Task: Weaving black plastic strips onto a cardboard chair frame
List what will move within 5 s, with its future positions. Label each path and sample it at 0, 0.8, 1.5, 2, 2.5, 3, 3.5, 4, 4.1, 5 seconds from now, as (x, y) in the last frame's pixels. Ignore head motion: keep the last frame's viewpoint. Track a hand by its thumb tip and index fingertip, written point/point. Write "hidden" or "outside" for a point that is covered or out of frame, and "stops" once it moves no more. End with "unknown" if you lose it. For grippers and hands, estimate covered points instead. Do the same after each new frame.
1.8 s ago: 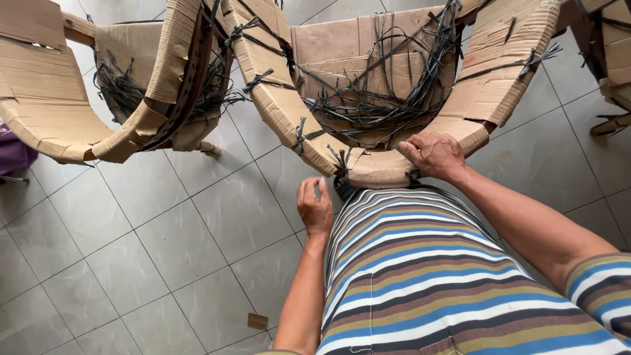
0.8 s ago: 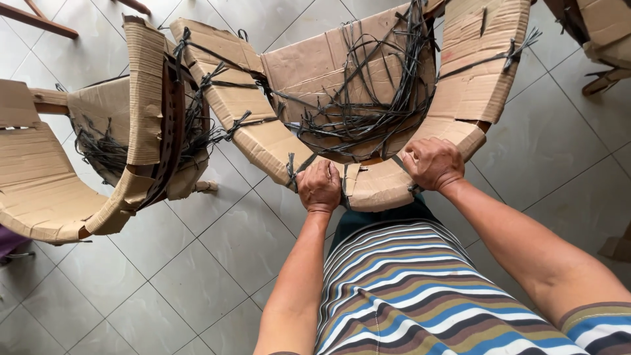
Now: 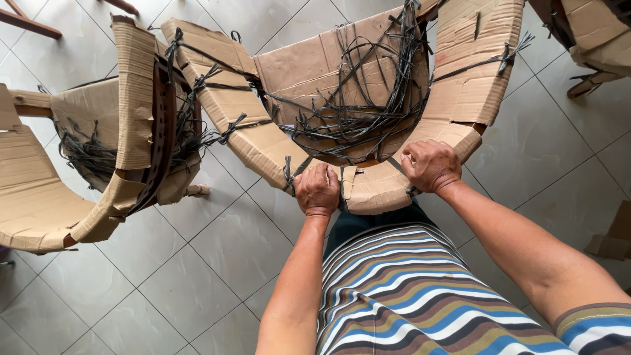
right hand: (404, 157)/(407, 155) (405, 157)/(408, 154) (406, 157)/(408, 155) (406, 158)/(408, 155) (405, 157)/(408, 155) (405, 157)/(407, 155) (398, 159)/(400, 163) (342, 130)/(334, 127) (341, 127)/(333, 124) (343, 93)/(321, 86)

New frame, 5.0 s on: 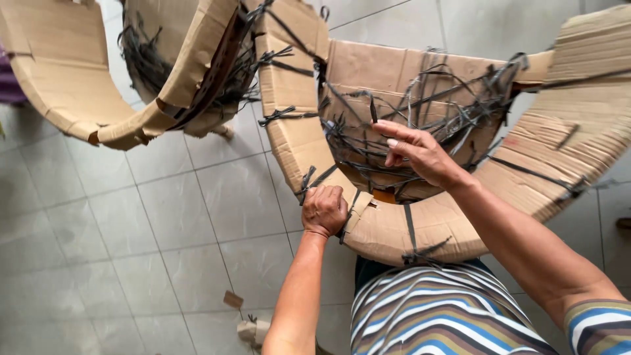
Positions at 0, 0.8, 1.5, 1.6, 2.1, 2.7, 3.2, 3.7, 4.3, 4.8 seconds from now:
black plastic strip: (414, 123) (398, 237) (424, 256) (443, 264) (441, 273) (514, 280) (488, 252) (457, 216) (416, 168) (461, 218)
left hand: (339, 197)/(340, 195) (397, 223)/(400, 199) (323, 186)/(342, 208) (325, 185)/(339, 207) (454, 257)/(453, 273) (454, 198)/(450, 203) (452, 198)/(440, 194) (449, 186)/(438, 199) (423, 174)/(425, 181) (475, 212)/(469, 220)
right hand: (392, 144)/(375, 126) (413, 260)/(395, 239) (485, 290)/(472, 294) (504, 295)/(491, 305) (438, 290)/(447, 263) (526, 295)/(517, 293) (489, 255)/(485, 254) (443, 231)/(443, 233) (442, 233)/(447, 226) (496, 263)/(484, 265)

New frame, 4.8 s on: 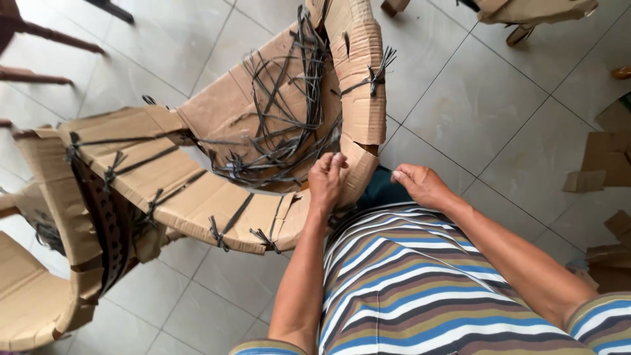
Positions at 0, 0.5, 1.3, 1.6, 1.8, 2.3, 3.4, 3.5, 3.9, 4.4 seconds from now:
black plastic strip: (343, 164) (364, 159) (363, 162) (368, 163) (375, 164) (365, 153) (361, 162) (360, 162) (355, 169) (364, 166)
left hand: (341, 153)/(346, 161) (363, 164)/(365, 160) (368, 167)/(371, 167) (365, 163)/(365, 163) (370, 158)/(369, 158) (364, 151)/(361, 161) (360, 147)/(361, 163) (358, 147)/(361, 162) (357, 150)/(351, 146) (359, 176)/(373, 158)
right hand: (396, 172)/(393, 180) (369, 169)/(373, 174) (365, 149)/(361, 145) (380, 155)/(385, 162) (387, 159)/(389, 165) (370, 163)/(366, 143) (368, 165)/(365, 164) (370, 165)/(363, 161) (364, 171)/(363, 171) (369, 165)/(367, 172)

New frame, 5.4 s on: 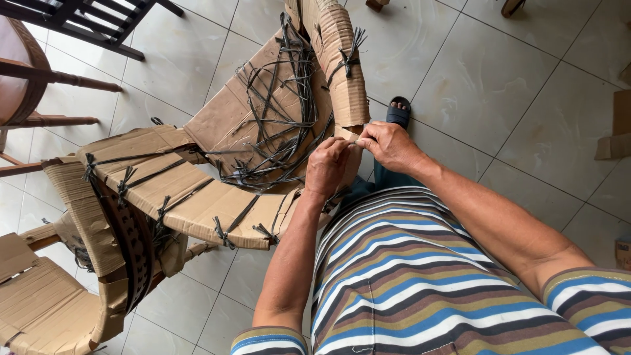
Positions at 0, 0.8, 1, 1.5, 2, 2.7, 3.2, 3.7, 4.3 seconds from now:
black plastic strip: (353, 144) (366, 141) (364, 139) (354, 132) (353, 132) (354, 130) (352, 127) (348, 130) (349, 137)
left hand: (350, 147)/(351, 144) (354, 133)/(360, 137) (362, 142)/(362, 136) (362, 140)/(360, 137) (358, 137)/(356, 137) (354, 132)/(354, 134) (353, 137)/(344, 125) (353, 144)/(341, 126) (349, 141)/(342, 124)
right hand: (358, 138)/(364, 145) (378, 134)/(382, 145) (368, 134)/(371, 143) (358, 128)/(351, 126) (363, 135)/(363, 134) (361, 134)/(356, 136) (358, 132)/(358, 135) (357, 133)/(351, 133) (356, 139)/(357, 140)

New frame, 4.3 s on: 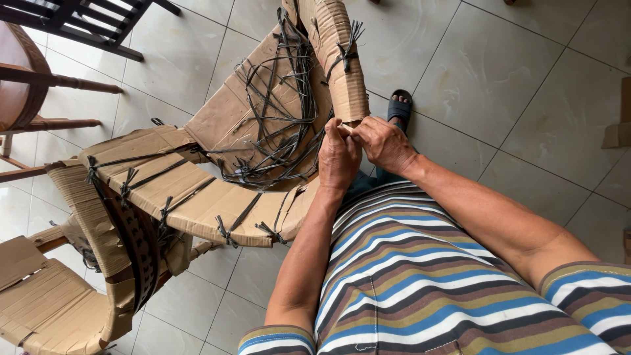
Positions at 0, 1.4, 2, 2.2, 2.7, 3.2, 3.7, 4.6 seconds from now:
black plastic strip: (348, 133) (355, 139) (356, 136) (357, 138) (358, 141) (348, 135) stops
left hand: (348, 138)/(341, 120) (344, 142)/(343, 143) (355, 141)/(351, 138) (354, 141)/(352, 138) (354, 142)/(353, 141) (325, 181)/(318, 172) (298, 201)/(298, 201) (300, 194)/(299, 197)
right hand: (355, 135)/(356, 137) (365, 134)/(366, 139) (364, 136)/(365, 142) (365, 138)/(366, 146) (365, 142)/(366, 148) (428, 162)/(431, 165) (448, 188)/(448, 188) (421, 139)/(418, 143)

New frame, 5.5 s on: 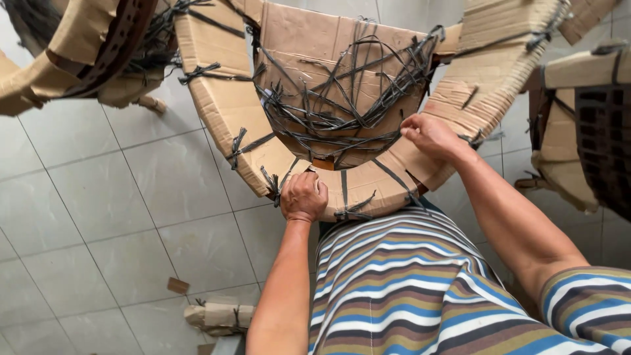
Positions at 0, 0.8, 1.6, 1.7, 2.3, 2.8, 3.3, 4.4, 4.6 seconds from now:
black plastic strip: hidden (368, 137) (337, 136) (332, 160) (368, 187) (425, 187) (413, 186) (367, 219) (364, 220)
left hand: (320, 184)/(317, 179) (313, 181)/(310, 180) (317, 186)/(314, 180) (316, 186)/(311, 168) (358, 188)/(355, 197) (330, 171)/(324, 184) (285, 146)/(284, 163) (365, 211)/(358, 223) (350, 207)/(341, 230)
right hand: (403, 134)/(402, 127) (368, 146)/(367, 136) (341, 144)/(332, 124) (335, 166)/(328, 142) (381, 194)/(375, 178) (518, 200)/(517, 192) (529, 215)/(534, 208) (382, 218)/(374, 209) (389, 221)/(386, 221)

